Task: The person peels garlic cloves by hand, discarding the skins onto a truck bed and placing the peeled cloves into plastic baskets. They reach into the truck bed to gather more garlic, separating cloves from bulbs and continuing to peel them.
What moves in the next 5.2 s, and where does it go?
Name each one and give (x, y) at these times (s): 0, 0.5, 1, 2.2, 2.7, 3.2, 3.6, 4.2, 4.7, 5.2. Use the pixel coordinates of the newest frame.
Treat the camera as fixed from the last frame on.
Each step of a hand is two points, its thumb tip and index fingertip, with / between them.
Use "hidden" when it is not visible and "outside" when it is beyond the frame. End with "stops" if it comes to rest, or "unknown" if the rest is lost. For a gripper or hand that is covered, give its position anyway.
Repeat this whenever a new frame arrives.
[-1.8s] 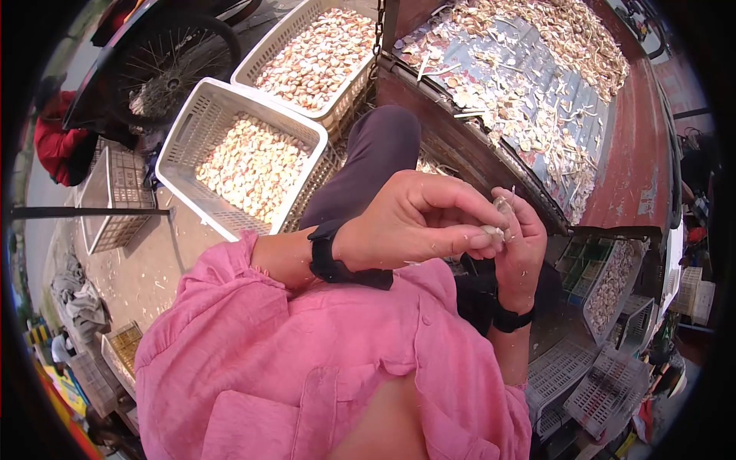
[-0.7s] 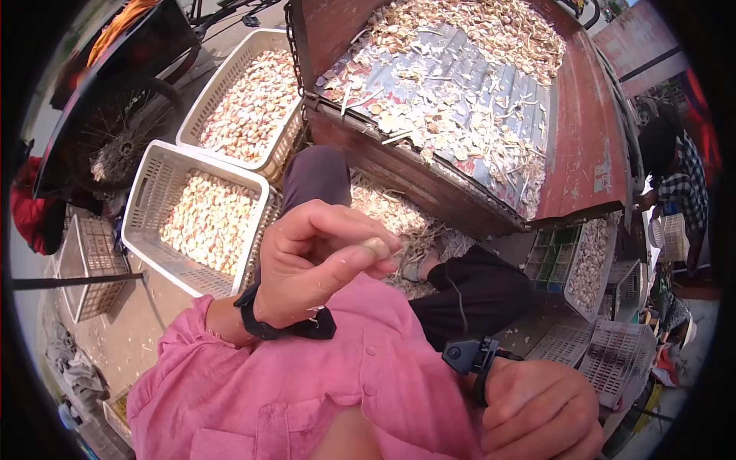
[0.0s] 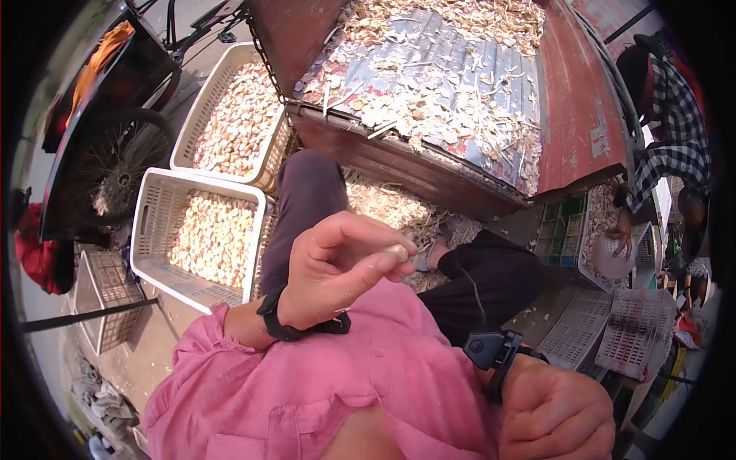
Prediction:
small pale garlic clove: (396, 253) (377, 204) (355, 217) hidden hidden hidden hidden hidden hidden hidden
papery garlic piece: hidden (438, 200) (406, 200) hidden hidden hidden hidden hidden hidden hidden
pinkish white garlic clove: hidden hidden hidden hidden hidden hidden hidden hidden (397, 34) (384, 42)
left hand: (385, 258)/(390, 243) (362, 186)/(387, 190) (357, 192)/(372, 196) (350, 70)/(362, 69) (368, 60)/(376, 58) (371, 62)/(379, 62) (366, 63)/(375, 62) (365, 60)/(373, 58) (374, 61)/(381, 60) (378, 62)/(385, 62)
right hand: outside (446, 203)/(436, 186) (405, 203)/(408, 157) (419, 68)/(416, 66) (383, 38)/(377, 37) (390, 50)/(389, 48) (373, 47)/(374, 45) (390, 36)/(388, 32) (399, 32)/(398, 32) outside

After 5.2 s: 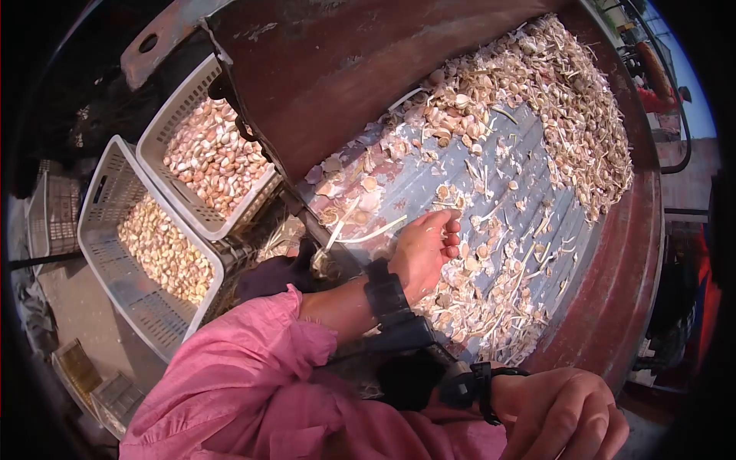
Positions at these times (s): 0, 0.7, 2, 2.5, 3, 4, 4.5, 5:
pinkish white garlic clove: (475, 179) (433, 205) (445, 212) (448, 213) (437, 218) hidden hidden hidden
peeled cream garlic clove: hidden hidden hidden hidden (481, 144) (486, 131) (483, 189) (139, 302)
left hand: (448, 215)/(455, 216) (433, 184)/(448, 188) (462, 203)/(469, 197) (444, 187)/(456, 193) (443, 194)/(449, 190) (436, 187)/(445, 196) (432, 186)/(448, 190) (424, 186)/(440, 197)
right hand: outside (489, 169)/(489, 150) (470, 203)/(470, 208) (491, 205)/(489, 198) (483, 146)/(481, 140) (494, 133)/(486, 127) (500, 194)/(478, 178) (318, 322)/(325, 225)

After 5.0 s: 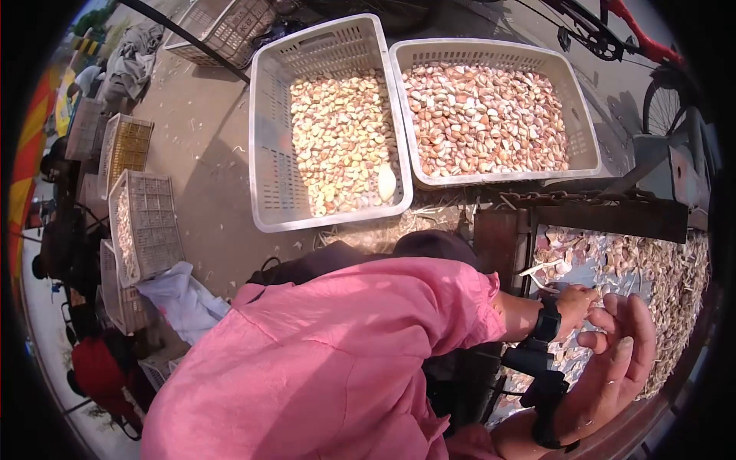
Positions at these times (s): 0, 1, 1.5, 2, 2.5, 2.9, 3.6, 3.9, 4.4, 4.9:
large pink garlic clove: hidden (623, 327) (630, 358) (586, 324) hidden hidden (391, 434) (377, 432) (388, 424) (382, 428)
whitish garlic clove: hidden hidden hidden (598, 288) hidden hidden (407, 438) (400, 435) (411, 444) (408, 438)
left hand: (598, 290)/(598, 303) (595, 311)/(594, 319) (595, 310)/(598, 320) (597, 307)/(590, 318) (571, 352)/(561, 359) (475, 408)/(459, 411) (409, 432)/(399, 437) (397, 432)/(386, 435) (408, 427)/(399, 431) (400, 434)/(405, 436)
right hand: (631, 335)/(639, 299) (627, 335)/(631, 315) (622, 366)/(645, 352) (598, 295)/(604, 287) (555, 365)/(562, 356) (444, 415)/(466, 414) (402, 443)/(417, 433) (400, 432)/(405, 424) (425, 447)/(414, 438) (432, 440)/(405, 438)

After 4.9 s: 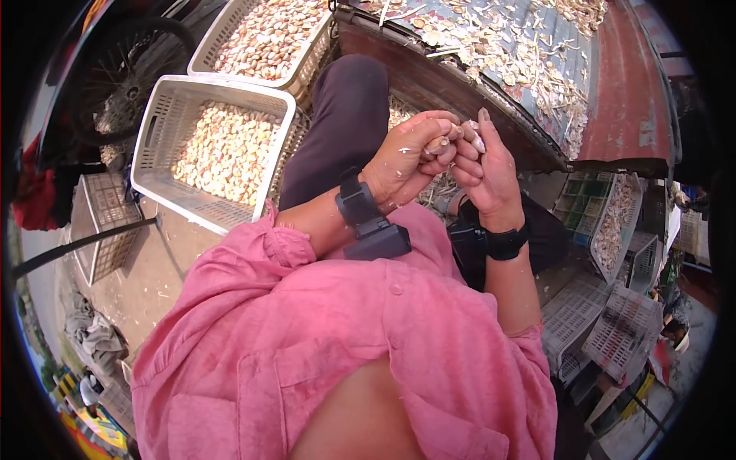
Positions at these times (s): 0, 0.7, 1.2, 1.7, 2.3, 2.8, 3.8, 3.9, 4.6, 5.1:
large pink garlic clove: (437, 145) (355, 74) hidden hidden hidden hidden hidden hidden hidden hidden
left hand: (447, 122)/(457, 125) (344, 61)/(356, 57) (332, 18)/(358, 19) (455, 58)/(466, 65) (469, 33)/(469, 21) outside/(469, 2) outside outside outside outside
right hand: (488, 116)/(470, 138) (435, 83)/(417, 70) unknown

